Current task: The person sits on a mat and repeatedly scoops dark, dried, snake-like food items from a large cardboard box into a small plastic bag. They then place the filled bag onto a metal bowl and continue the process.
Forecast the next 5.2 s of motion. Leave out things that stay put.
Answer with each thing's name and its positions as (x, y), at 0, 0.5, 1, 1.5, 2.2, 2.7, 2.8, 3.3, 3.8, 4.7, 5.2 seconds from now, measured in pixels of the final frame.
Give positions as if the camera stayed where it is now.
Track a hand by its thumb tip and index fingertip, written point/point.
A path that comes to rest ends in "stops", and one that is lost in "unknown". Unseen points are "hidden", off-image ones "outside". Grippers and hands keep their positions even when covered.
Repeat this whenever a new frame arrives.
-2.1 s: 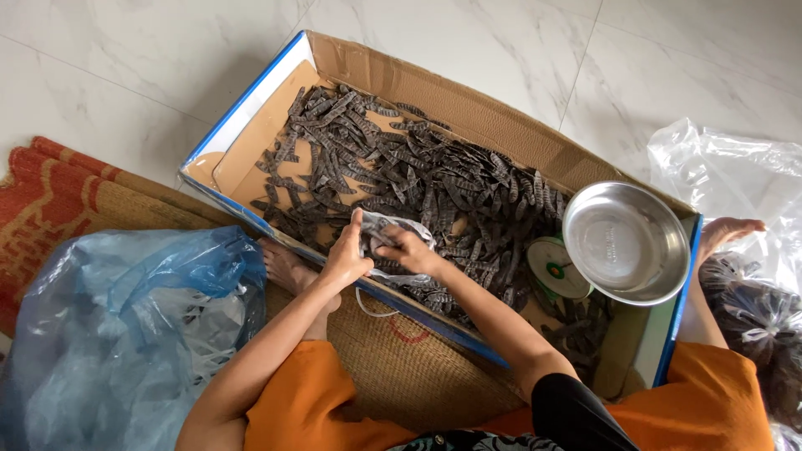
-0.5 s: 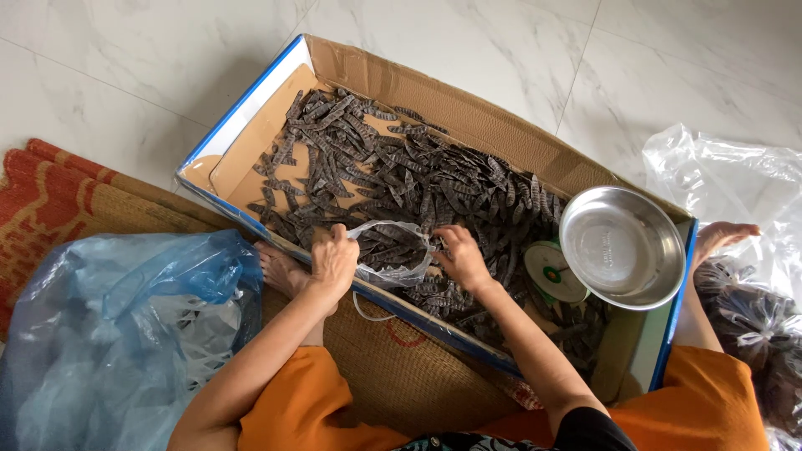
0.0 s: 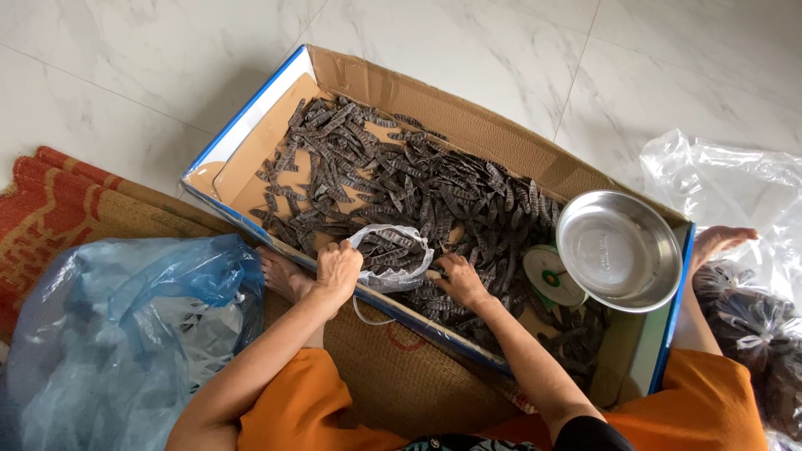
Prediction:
left hand: (338, 265)/(340, 261) (342, 266)/(344, 261) (340, 267)/(345, 259) (343, 262)/(349, 246) (348, 257)/(351, 244) (331, 259)/(339, 260) (331, 259)/(339, 260) (366, 256)/(355, 260) (369, 259)/(361, 258) (369, 257)/(364, 265) (371, 220)/(377, 215)
right hand: (435, 281)/(439, 259) (436, 289)/(433, 280) (439, 290)/(430, 283) (430, 287)/(422, 282) (445, 304)/(448, 261) (450, 312)/(449, 275) (449, 311)/(449, 276) (452, 304)/(453, 269) (448, 307)/(449, 272) (442, 300)/(451, 276) (479, 255)/(481, 249)

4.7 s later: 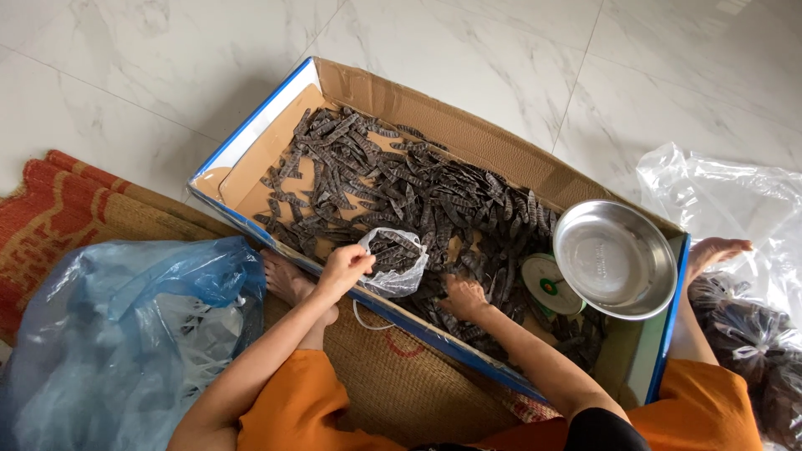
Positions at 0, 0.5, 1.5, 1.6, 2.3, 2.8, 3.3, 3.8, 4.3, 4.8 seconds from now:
handful of dark dried pods: hidden (481, 244) (479, 208) (454, 203) (397, 223) (390, 225) (389, 224) hidden hidden hidden
left hand: (372, 259)/(367, 268) (375, 222)/(380, 217) (376, 211)/(372, 200) (382, 213)/(377, 200) (386, 229)/(372, 206) (389, 234)/(373, 210) (387, 238)/(372, 213) (387, 241)/(373, 213) (386, 241)/(374, 214) (361, 227)/(359, 209)
right hand: (442, 304)/(452, 281) (480, 261)/(481, 255) (471, 213)/(473, 207) (447, 209)/(444, 205) (391, 227)/(390, 228) (384, 229)/(390, 230) (382, 229)/(391, 230) (377, 239)/(381, 230) (380, 228)/(375, 219) (367, 247)/(363, 232)

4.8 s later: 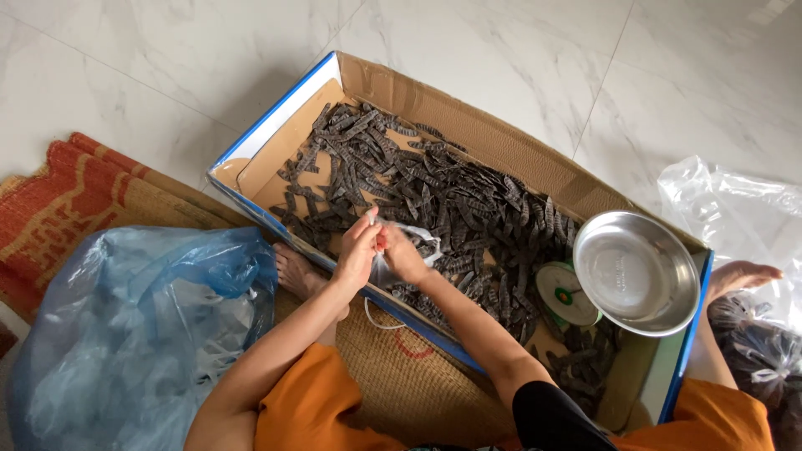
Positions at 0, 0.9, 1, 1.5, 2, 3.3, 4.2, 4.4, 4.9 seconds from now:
small clear plastic bag: (403, 256) (359, 232) (355, 229) (371, 233) (400, 227) (384, 236) (391, 235) (388, 237) (384, 229)
handful of dark dried pods: hidden hidden hidden hidden (450, 266) (385, 218) hidden hidden hidden
left hand: (377, 225)/(376, 207) (328, 220)/(312, 208) (327, 221)/(311, 211) (361, 210)/(347, 194) (375, 203)/(376, 184) (361, 208)/(357, 193) (379, 225)/(360, 196) (375, 227)/(356, 197) (364, 218)/(353, 193)
right hand: (381, 246)/(378, 230) (420, 317)/(439, 267) (422, 309)/(436, 263) (438, 310)/(449, 263) (464, 282)/(466, 272) (403, 231)/(384, 215) (410, 304)/(430, 248) (425, 291)/(432, 262) (436, 292)/(422, 267)

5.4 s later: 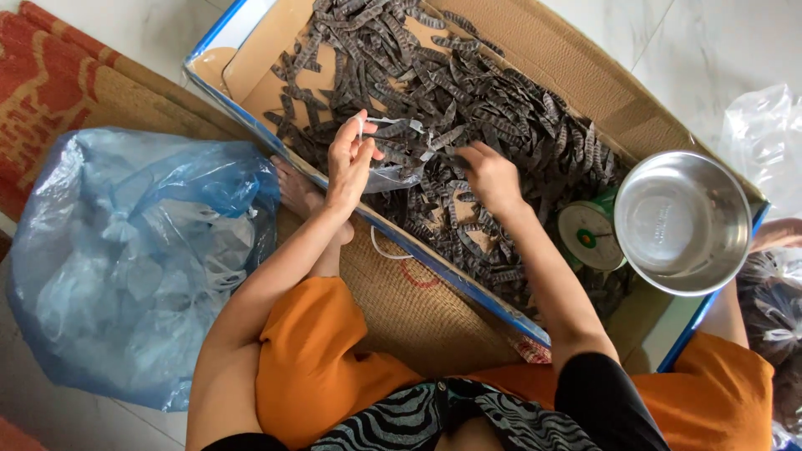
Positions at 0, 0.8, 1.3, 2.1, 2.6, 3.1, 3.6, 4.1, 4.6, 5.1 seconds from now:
small clear plastic bag: (395, 155) (400, 148) (429, 144) (429, 141) (431, 143) (451, 151) (438, 150) (430, 164) (426, 154) (431, 153)
handful of dark dried pods: hidden hidden hidden hidden hidden hidden (474, 195) (404, 137) hidden hidden
left hand: (371, 141)/(364, 112) (360, 131)/(357, 112) (385, 120)/(387, 124) (382, 116)/(383, 101) (387, 116)/(390, 103) (414, 108)/(417, 94) (392, 123)/(400, 110) (388, 128)/(394, 117) (385, 126)/(392, 118) (457, 170)/(453, 159)
right hand: (464, 171)/(457, 151) (441, 142)/(439, 143) (485, 124)/(485, 120) (494, 136)/(497, 123) (472, 206)/(469, 199) (396, 225)/(405, 182) (487, 215)/(481, 193) (404, 152)/(396, 124) (454, 126)/(476, 112) (437, 161)/(439, 155)

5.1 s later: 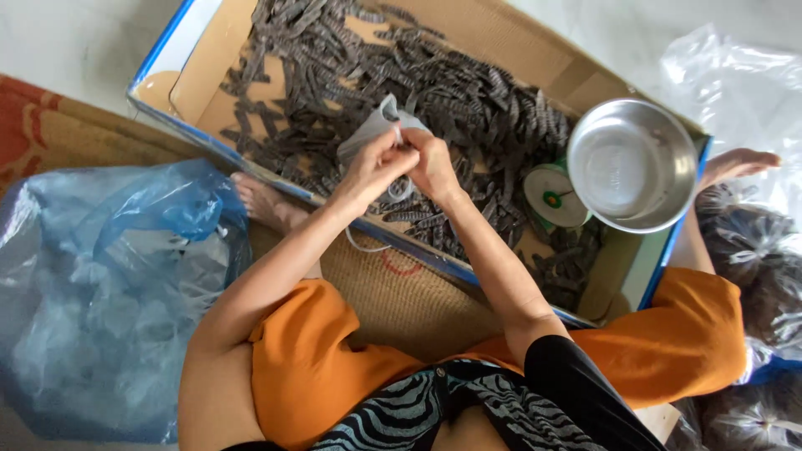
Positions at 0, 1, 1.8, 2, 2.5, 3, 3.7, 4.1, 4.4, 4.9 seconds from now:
small clear plastic bag: (386, 140) (680, 142) (653, 162) (652, 163) (649, 162) (643, 161) (524, 192) (453, 193) (455, 193) (454, 216)
left hand: (414, 153)/(409, 143) (458, 197)/(454, 148) (456, 201)/(454, 153) (455, 201)/(454, 152) (454, 202)/(452, 154) (452, 203)/(451, 155) (485, 204)/(490, 158) (452, 196)/(444, 188) (451, 197)/(451, 191) (445, 201)/(454, 182)
right hand: (393, 147)/(395, 141) (792, 87)/(778, 88) (745, 125)/(731, 126) (732, 127)/(722, 128) (729, 130)/(724, 128) (717, 117)/(711, 116) (549, 163)/(543, 151) (453, 195)/(451, 191) (470, 207)/(474, 202) (451, 217)/(448, 208)

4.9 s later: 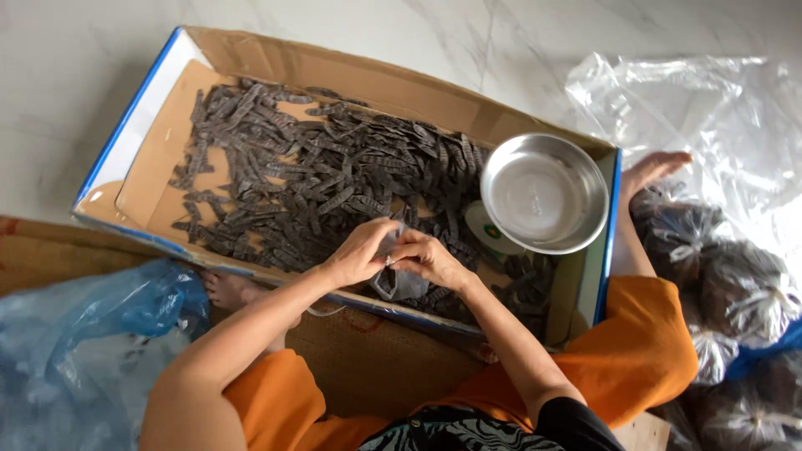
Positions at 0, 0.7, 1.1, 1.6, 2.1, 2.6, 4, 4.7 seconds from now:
small clear plastic bag: (397, 267) (405, 263) (394, 251) (399, 252) (397, 254) (398, 259) (394, 257) (402, 248)
left hand: (388, 253)/(393, 234) (397, 245)/(395, 244) (403, 252)/(395, 238) (399, 247)/(392, 255) (413, 253)/(412, 248) (408, 248)/(412, 245) (401, 244)/(398, 246) (401, 243)/(399, 246)
right hand: (393, 269)/(389, 260) (405, 252)/(405, 253) (415, 233)/(414, 241) (420, 249)/(419, 243) (415, 255)/(419, 251) (408, 256)/(410, 240) (407, 250)/(405, 247) (412, 246)/(409, 247)

